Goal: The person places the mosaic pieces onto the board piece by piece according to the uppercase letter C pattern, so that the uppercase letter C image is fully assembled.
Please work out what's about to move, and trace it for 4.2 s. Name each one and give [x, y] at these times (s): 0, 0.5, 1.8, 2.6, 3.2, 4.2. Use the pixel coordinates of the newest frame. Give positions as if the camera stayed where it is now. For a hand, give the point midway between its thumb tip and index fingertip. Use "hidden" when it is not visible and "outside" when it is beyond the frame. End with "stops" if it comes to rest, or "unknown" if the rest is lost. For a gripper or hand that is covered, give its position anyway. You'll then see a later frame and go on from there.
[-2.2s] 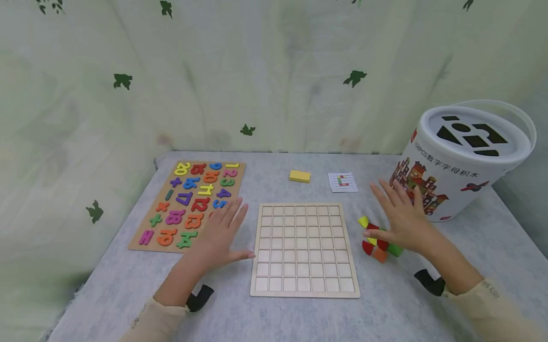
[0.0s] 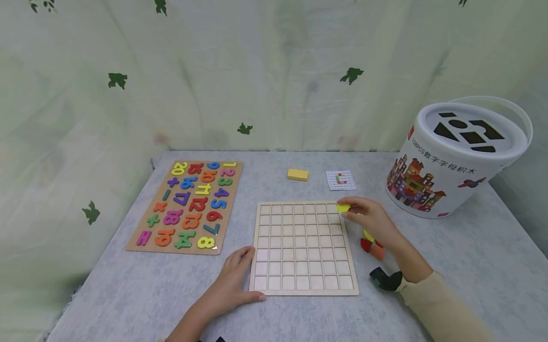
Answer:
yellow quarter-circle tile: [343, 207] [298, 205] [288, 219] stops
red square tile: [371, 226] [371, 226] [371, 226] [371, 225] [371, 224] [342, 206]
right hand: [331, 207] [288, 207] [279, 219] [331, 207] [359, 222] [333, 207]

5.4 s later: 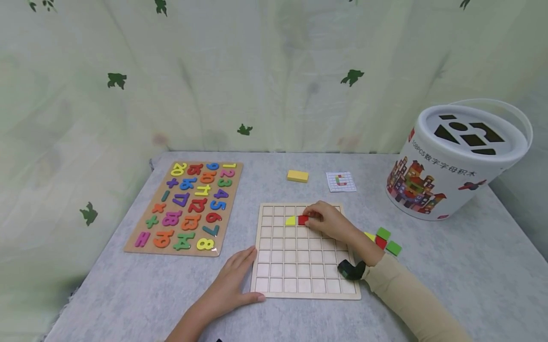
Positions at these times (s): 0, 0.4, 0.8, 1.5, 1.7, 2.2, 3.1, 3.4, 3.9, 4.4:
yellow quarter-circle tile: [370, 236] [370, 236] [370, 236] [369, 237] [369, 237] [369, 236] [363, 229] [344, 213] [316, 210] [314, 220]
right hand: [296, 219] [294, 221] [306, 211] [357, 234] [356, 237] [358, 235] [352, 230] [334, 214] [306, 211] [305, 219]

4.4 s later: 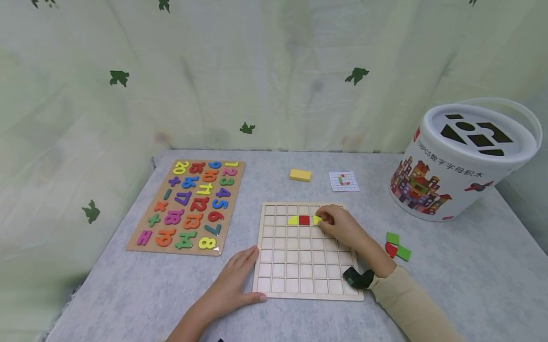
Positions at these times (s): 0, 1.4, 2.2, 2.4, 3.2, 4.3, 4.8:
green square tile: [392, 238] [392, 238] [390, 232] [381, 226] [304, 212] [293, 231] [292, 230]
right hand: [308, 219] [372, 229] [379, 232] [371, 227] [296, 214] [285, 231] [286, 230]

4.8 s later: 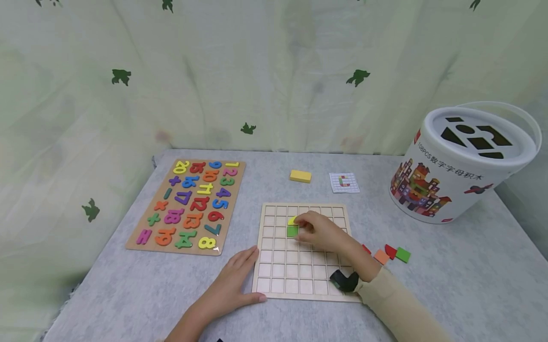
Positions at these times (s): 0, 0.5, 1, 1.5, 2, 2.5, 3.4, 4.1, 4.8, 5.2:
green square tile: [403, 255] [403, 255] [403, 255] [403, 254] [399, 246] [362, 229] [295, 237] [293, 244] stops
right hand: [286, 230] [330, 220] [376, 239] [389, 256] [387, 247] [353, 231] [286, 239] [285, 244] [302, 235] [343, 237]

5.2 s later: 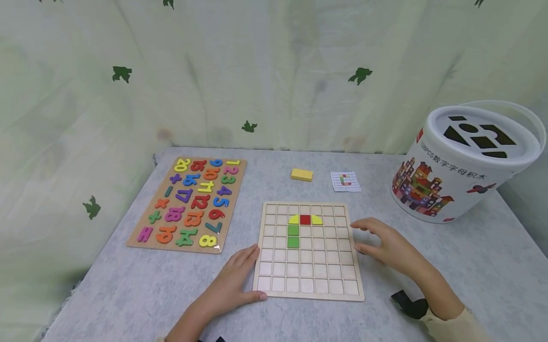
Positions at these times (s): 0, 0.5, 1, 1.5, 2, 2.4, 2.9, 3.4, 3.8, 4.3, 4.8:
red quarter-circle tile: hidden [364, 250] [362, 249] [331, 251] [299, 259] [294, 255] stops
right hand: [344, 236] [356, 252] [354, 251] [323, 254] [292, 260] [286, 257] [285, 256] [299, 251] [346, 249] [372, 260] [369, 261]

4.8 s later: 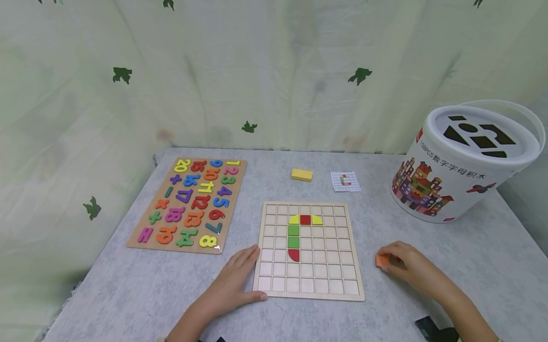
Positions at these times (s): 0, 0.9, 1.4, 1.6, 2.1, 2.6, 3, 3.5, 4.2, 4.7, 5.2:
orange square tile: [383, 260] [322, 256] [312, 256] [311, 256] stops
red quarter-circle tile: [395, 252] [395, 252] [395, 252] [395, 252] [395, 252] [395, 252] [395, 252] [390, 259] [386, 260] [357, 254] [326, 252]
right hand: [369, 261] [312, 256] [302, 257] [301, 256] [298, 254] [348, 240] [377, 249] [379, 261] [371, 261] [345, 254] [315, 254]

